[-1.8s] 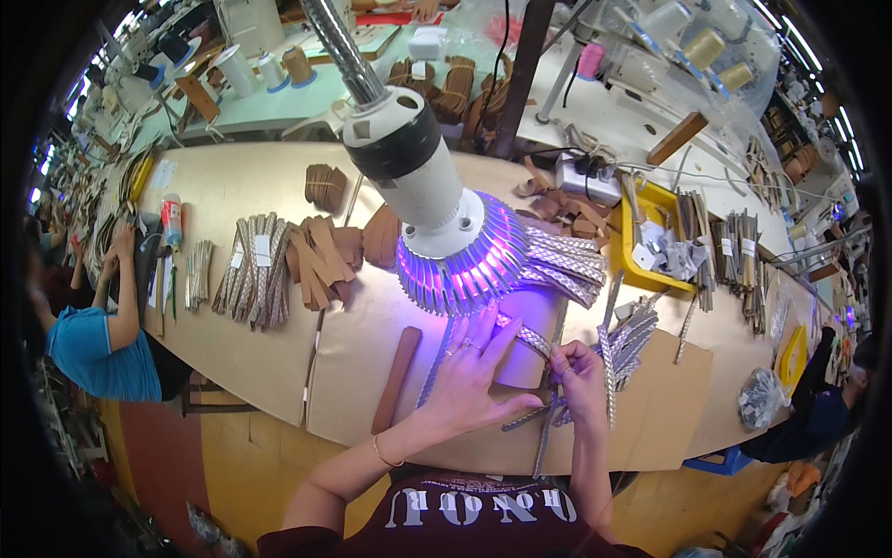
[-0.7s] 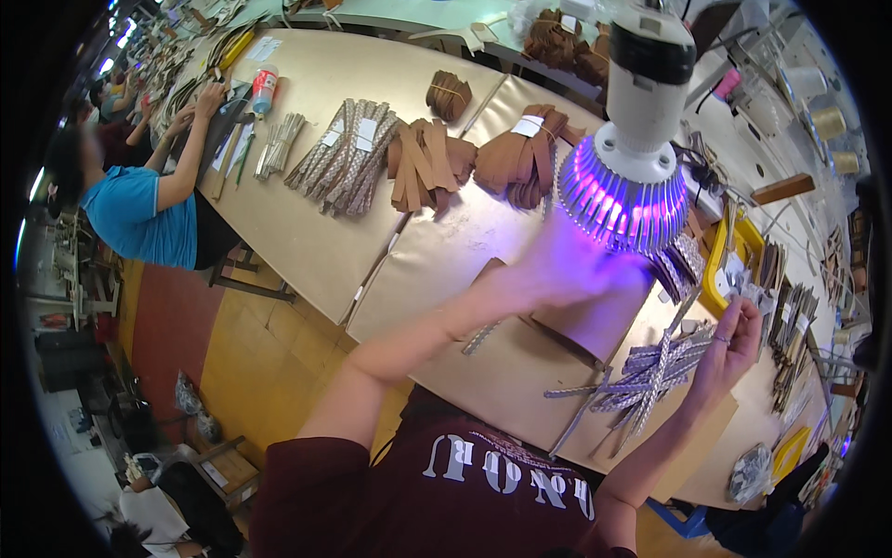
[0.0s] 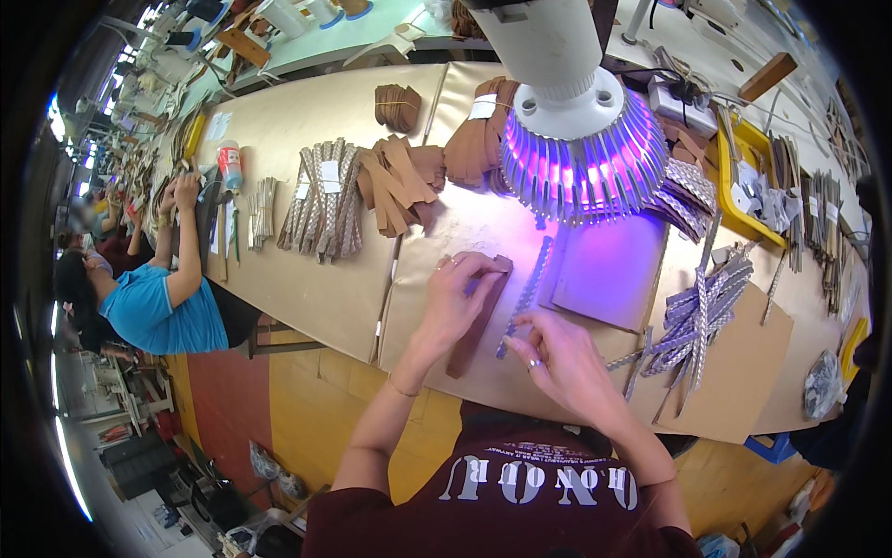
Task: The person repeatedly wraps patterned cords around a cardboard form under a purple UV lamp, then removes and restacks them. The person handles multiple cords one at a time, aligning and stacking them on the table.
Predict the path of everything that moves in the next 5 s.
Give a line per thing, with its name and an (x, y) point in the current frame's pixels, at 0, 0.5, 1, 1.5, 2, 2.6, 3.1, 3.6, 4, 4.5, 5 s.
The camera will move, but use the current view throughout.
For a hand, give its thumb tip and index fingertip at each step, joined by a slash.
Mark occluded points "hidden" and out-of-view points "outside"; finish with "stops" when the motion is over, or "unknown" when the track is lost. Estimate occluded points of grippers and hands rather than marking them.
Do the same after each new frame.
brown leather strip: (478, 321) (404, 412) (609, 305) (619, 251) stops
brown leather strip: hidden hidden hidden (475, 324) (476, 324) (475, 326) (477, 325) (435, 454) (604, 340) (622, 289) (611, 299)
left hand: (494, 281)/(495, 268) (373, 435)/(364, 432) (557, 273)/(548, 259) (572, 236)/(547, 213) (503, 270)/(508, 257) (501, 274)/(502, 266) (488, 294)/(491, 289) (367, 394)/(353, 404) (543, 289)/(531, 282) (541, 252)/(530, 243) (497, 265)/(497, 248)
right hand: (518, 344)/(523, 324) (483, 355)/(495, 290) (640, 343)/(638, 335) (672, 266)/(689, 256) (580, 333)/(590, 326) (551, 351)/(560, 346) (507, 353)/(519, 331) (482, 355)/(491, 309) (614, 378)/(613, 335) (638, 301)/(647, 287) (707, 332)/(723, 326)

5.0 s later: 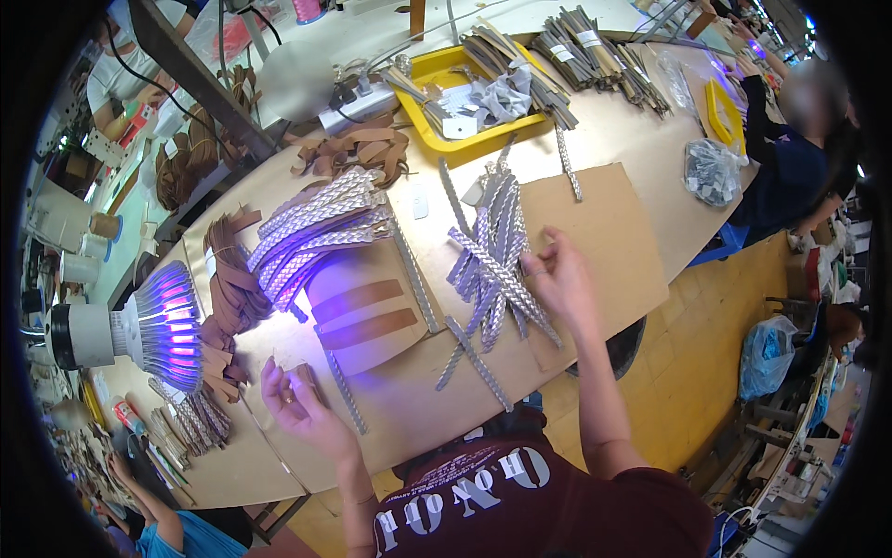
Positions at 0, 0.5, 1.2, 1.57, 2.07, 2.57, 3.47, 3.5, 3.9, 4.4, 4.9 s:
patterned braided cord: hidden (603, 194) (351, 318) (354, 326) (383, 314) (356, 286) (358, 293) (358, 293) (357, 290) (370, 283) (370, 289)
left hand: (289, 378)/(279, 367) (424, 399)/(421, 376) (273, 343)/(268, 311) (306, 346)/(303, 318) (323, 344)/(321, 325) (346, 344)/(338, 322) (378, 344)/(352, 313) (379, 344)/(352, 314) (375, 340)/(349, 313) (361, 333)/(336, 304) (356, 341)/(341, 313)
right hand: (531, 257)/(546, 235) (629, 242)/(636, 229) (398, 334)/(410, 251) (420, 314)/(421, 294) (419, 301)/(417, 282) (356, 288)/(345, 273) (341, 291)/(334, 270) (341, 292)/(335, 271) (345, 288)/(333, 266) (369, 274)/(360, 254) (394, 282)/(417, 267)

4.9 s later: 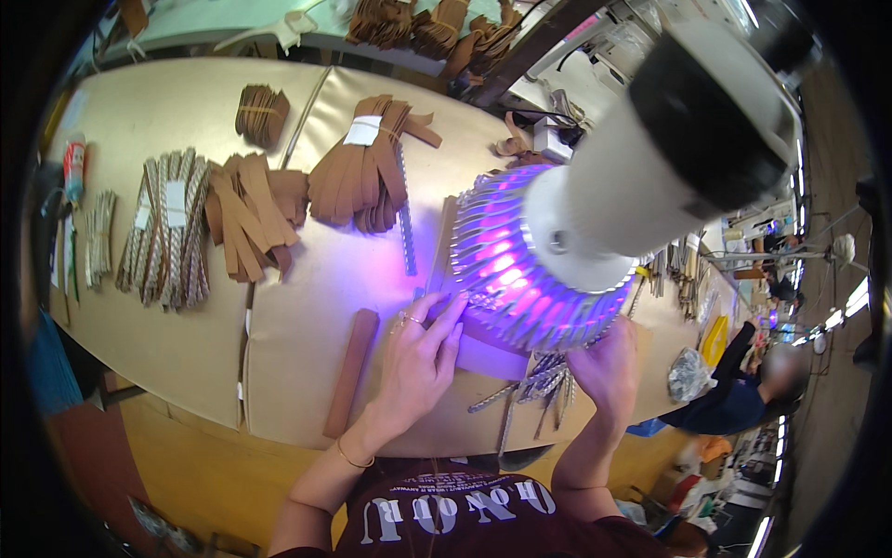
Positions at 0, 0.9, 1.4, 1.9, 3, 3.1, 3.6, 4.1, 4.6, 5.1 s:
brown leather strip: hidden (479, 311) (466, 313) (456, 312) hidden hidden hidden hidden hidden hidden
patterned braided cord: (496, 302) (487, 304) (470, 305) (461, 304) (507, 269) stops
patterned braided cord: hidden hidden (638, 359) (638, 359) (638, 359) (638, 359) (610, 360) (581, 376) (556, 390) (540, 399)
grey-backed braided cord: hidden hidden hidden hidden hidden hidden hidden hidden (562, 345) (584, 345)
left hand: (455, 332)/(463, 299) (426, 322)/(435, 287) (418, 322)/(423, 289) (416, 323)/(423, 292) (463, 358)/(453, 304) (467, 377)/(461, 324) (451, 397)/(469, 372) (557, 407)/(574, 368) (533, 406)/(544, 374) (515, 411)/(534, 379)
right hand: (552, 320)/(566, 320) (534, 313)/(521, 326) (516, 317)/(502, 332) (495, 314)/(496, 328) (534, 336)/(532, 333) (548, 345)/(547, 343) (601, 337)/(597, 340) (581, 340)/(577, 343) (575, 328)/(568, 329) (614, 336)/(605, 335)

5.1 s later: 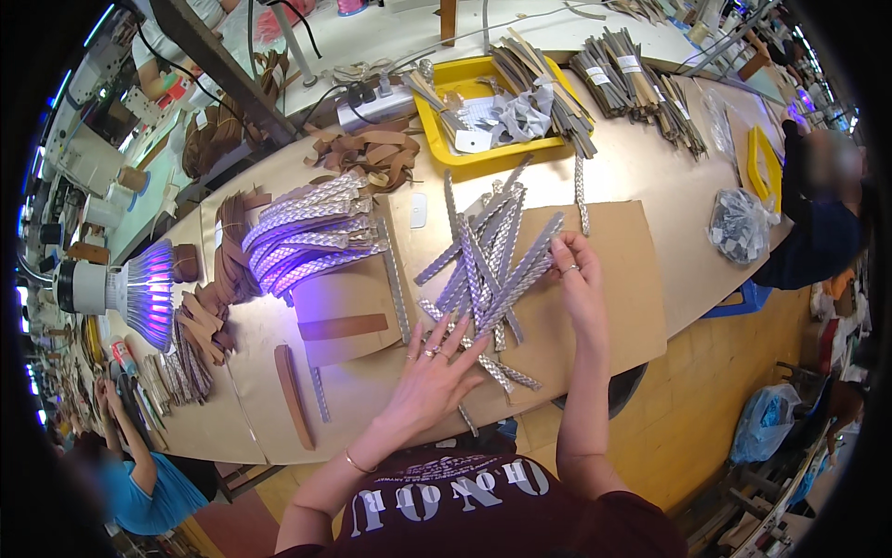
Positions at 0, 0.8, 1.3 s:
grey-backed braided cord: (523, 272) (515, 250) (531, 216)
left hand: (479, 380)/(483, 337) (516, 310)/(505, 265) (483, 310)/(474, 263)
right hand: (558, 241)/(550, 245) (519, 237)/(528, 243) (539, 212)/(529, 221)

